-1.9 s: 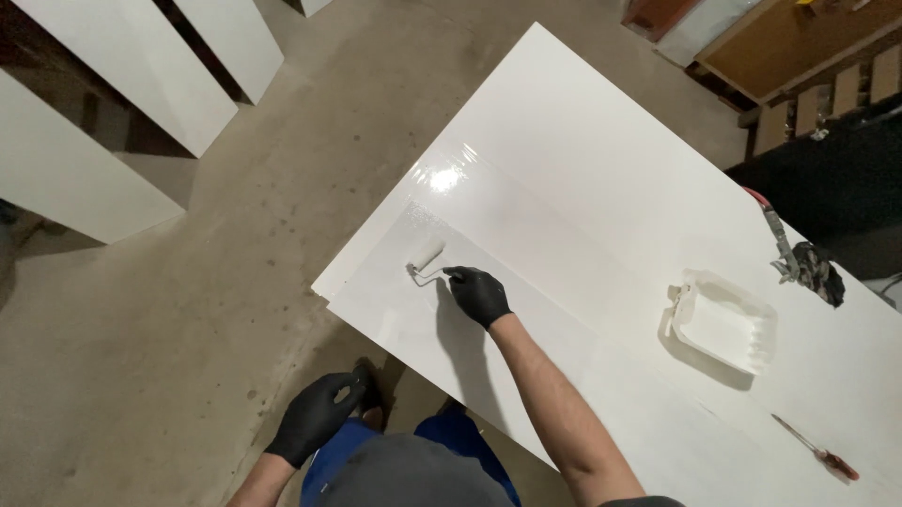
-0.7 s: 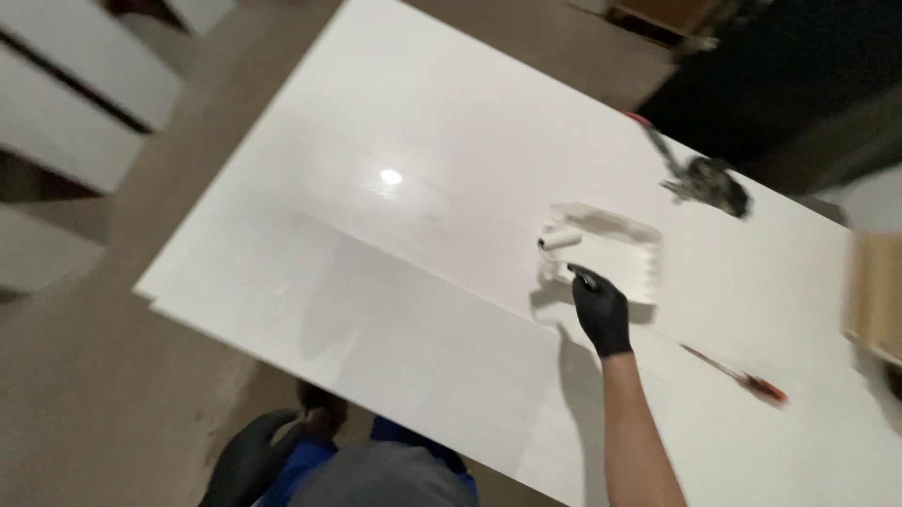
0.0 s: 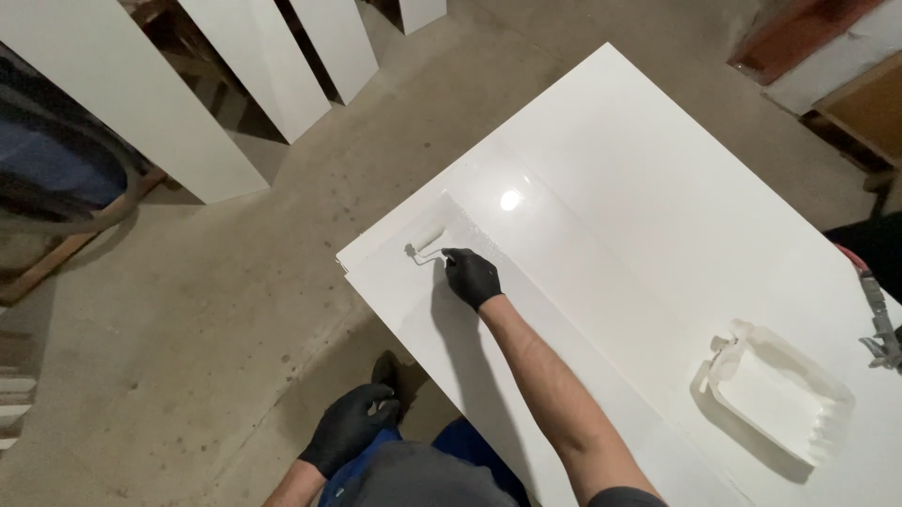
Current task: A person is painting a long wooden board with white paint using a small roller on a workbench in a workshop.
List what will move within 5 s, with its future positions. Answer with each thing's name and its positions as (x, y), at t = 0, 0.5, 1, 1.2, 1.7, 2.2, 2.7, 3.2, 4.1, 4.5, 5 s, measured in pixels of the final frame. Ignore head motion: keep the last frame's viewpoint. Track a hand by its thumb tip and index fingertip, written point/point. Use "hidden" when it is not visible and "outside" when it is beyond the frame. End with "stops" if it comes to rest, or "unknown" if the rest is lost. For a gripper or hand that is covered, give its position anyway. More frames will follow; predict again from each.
small white paint roller: (426, 241) (448, 229) (454, 221) (449, 216) (596, 367) outside outside (640, 431) (430, 216) (485, 281) (662, 491)
left hand: (395, 403)/(394, 393) (373, 372)/(377, 368) (350, 366)/(353, 356) (351, 369)/(355, 358) (442, 435)/(440, 420) outside outside outside (382, 497)/(377, 484) (407, 499)/(402, 482) outside
right hand: (451, 264)/(442, 253) (466, 262)/(459, 248) (476, 251)/(470, 239) (477, 242)/(467, 236) (633, 398)/(611, 388) outside outside (676, 461)/(655, 447) (455, 231)/(443, 230) (511, 304)/(498, 299) outside

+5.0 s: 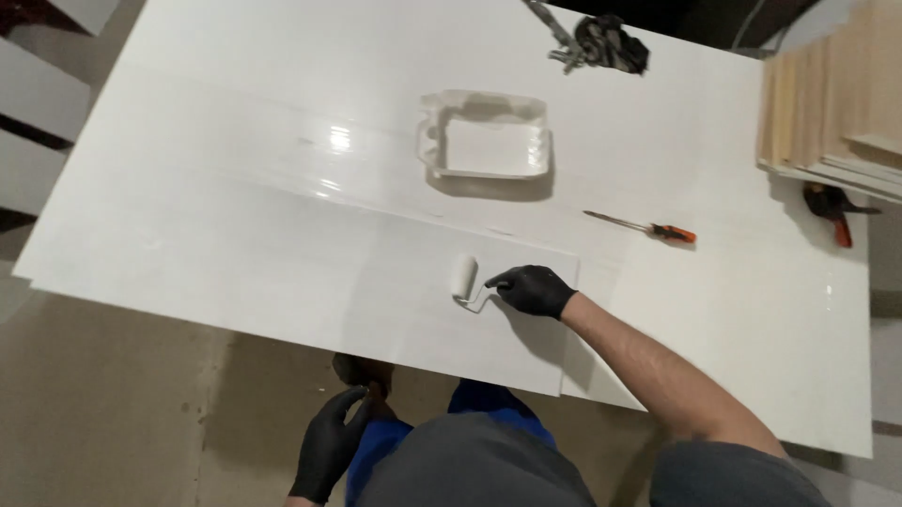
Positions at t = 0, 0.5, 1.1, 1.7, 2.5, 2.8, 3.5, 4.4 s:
small white paint roller: (464, 279) (571, 314) (438, 280) (179, 224) (257, 244) (421, 288) (565, 339) (237, 260)
left hand: (368, 404)/(366, 389) (430, 409)/(427, 390) (382, 419)/(379, 405) (249, 434)/(253, 427) (254, 420)/(257, 412) (346, 406)/(342, 394) (427, 418)/(428, 398) (276, 417)/(280, 405)
right hand: (503, 291)/(487, 287) (617, 333)/(598, 326) (473, 287)/(459, 288) (213, 222)/(209, 231) (292, 251)/(284, 256) (458, 300)/(443, 299) (609, 358)/(590, 349) (273, 263)/(266, 265)

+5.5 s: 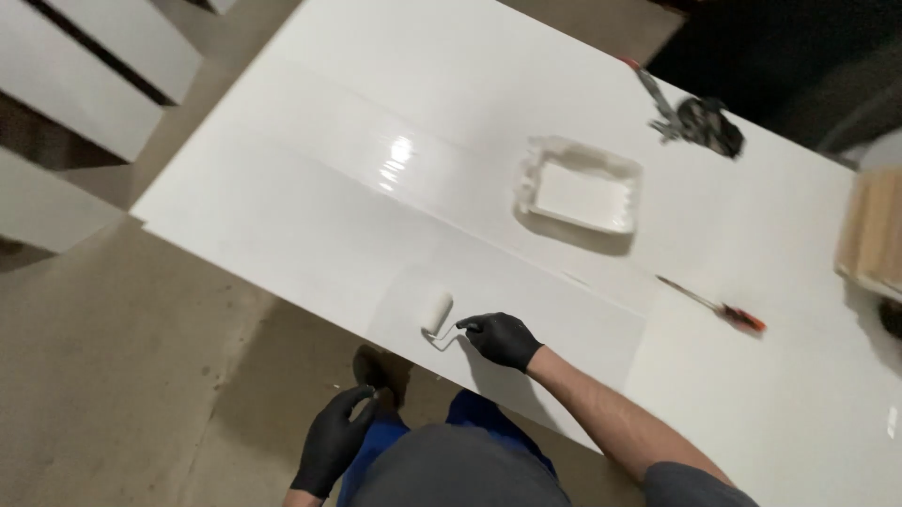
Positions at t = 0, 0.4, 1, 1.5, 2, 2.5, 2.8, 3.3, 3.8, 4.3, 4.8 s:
small white paint roller: (437, 314) (596, 404) (528, 373) (324, 265) (198, 196) (380, 302) (531, 381) (605, 436) (453, 353) (245, 241) (237, 245)
left hand: (375, 399)/(375, 392) (462, 441)/(462, 420) (438, 440)/(435, 423) (330, 424)/(334, 412) (282, 431)/(284, 421) (350, 413)/(349, 403) (432, 433)/(430, 419) (483, 454)/(474, 430) (419, 447)/(415, 430) (292, 442)/(294, 434) (282, 432)/(285, 427)
right hand: (472, 333)/(458, 330) (636, 431)/(618, 421) (561, 394)/(546, 389) (354, 275)/(345, 276) (222, 204)/(220, 209) (415, 317)/(403, 319) (570, 403)/(552, 396) (647, 469)/(629, 455) (485, 373)/(472, 369) (268, 252)/(264, 254) (263, 257)/(258, 259)

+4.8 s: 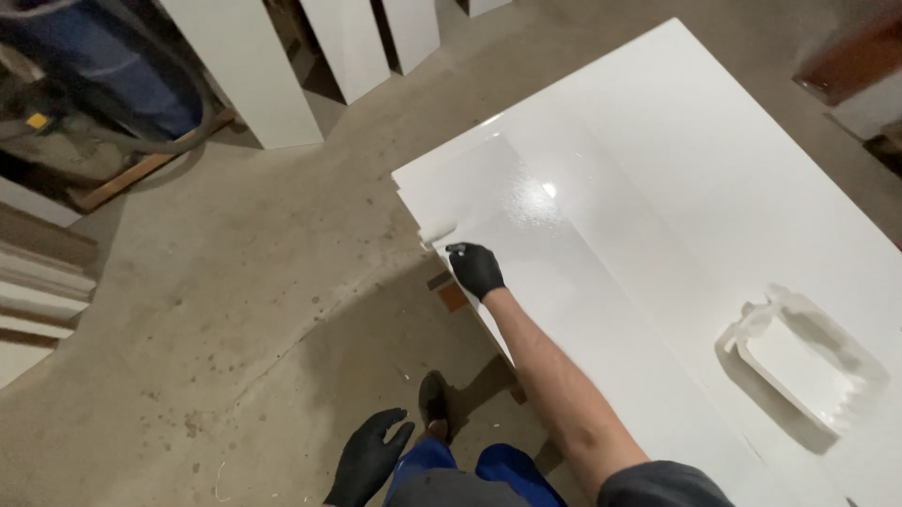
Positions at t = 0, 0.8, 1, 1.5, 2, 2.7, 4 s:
small white paint roller: (438, 232) outside outside (565, 429) (427, 223) (475, 229) outside
left hand: (412, 420)/(407, 412) outside outside outside/(514, 495) (418, 431)/(412, 420) (427, 416)/(423, 403) outside
right hand: (454, 254)/(446, 251) outside outside (588, 463)/(573, 451) (440, 243)/(433, 243) (494, 250)/(485, 248) outside

